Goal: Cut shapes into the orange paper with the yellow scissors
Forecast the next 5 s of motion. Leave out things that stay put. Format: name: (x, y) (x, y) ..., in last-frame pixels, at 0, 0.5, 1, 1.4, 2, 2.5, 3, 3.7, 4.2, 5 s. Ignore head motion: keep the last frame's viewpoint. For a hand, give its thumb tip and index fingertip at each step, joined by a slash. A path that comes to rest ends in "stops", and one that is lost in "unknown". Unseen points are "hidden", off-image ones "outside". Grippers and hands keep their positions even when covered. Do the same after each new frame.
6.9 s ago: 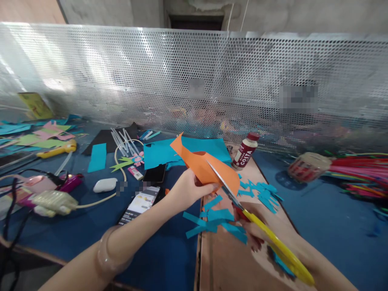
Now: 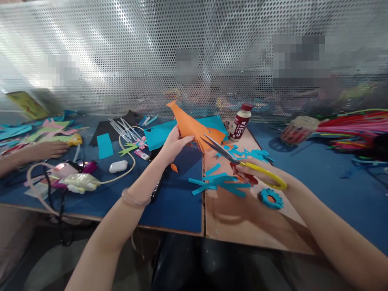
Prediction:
orange paper sheet: (192, 128) (195, 126) (190, 133) (196, 145) (193, 139) (196, 137) (205, 138) (205, 137) (206, 141) (207, 142)
yellow-handled scissors: (242, 164) (245, 166) (240, 161) (243, 163) (251, 172) (249, 176) (248, 179) (246, 175) stops
left hand: (195, 137)/(192, 127) (196, 140)/(198, 133) (188, 146)/(194, 127) (197, 143)/(203, 127) (199, 154)/(201, 145) (201, 160)/(205, 149) (208, 175)/(216, 163) (213, 174)/(214, 165) (213, 179)/(214, 166) (213, 175)/(214, 167)
right hand: (236, 167)/(237, 175) (239, 169)/(241, 179) (230, 165)/(235, 166) (235, 170)/(236, 170) (243, 179)/(246, 180) (243, 184)/(243, 183) (242, 187)/(247, 190) (241, 184)/(243, 185) stops

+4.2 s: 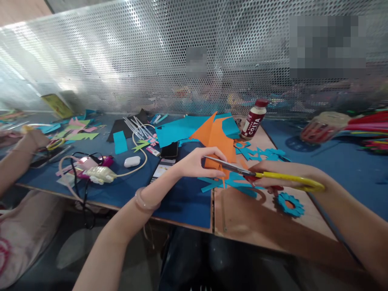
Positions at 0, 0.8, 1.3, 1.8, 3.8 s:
orange paper sheet: (217, 138) (218, 139) (217, 139) (216, 139) (194, 121)
yellow-handled scissors: (256, 175) (256, 176) (256, 177) (255, 174) (256, 160)
left hand: (223, 176)/(225, 163) (223, 173)/(225, 165) (222, 173)/(225, 164) (222, 172)/(224, 161) (182, 126)/(191, 117)
right hand: (251, 185)/(255, 187) (250, 184)/(255, 188) (251, 183)/(255, 187) (248, 181)/(255, 184) (240, 179)/(235, 178)

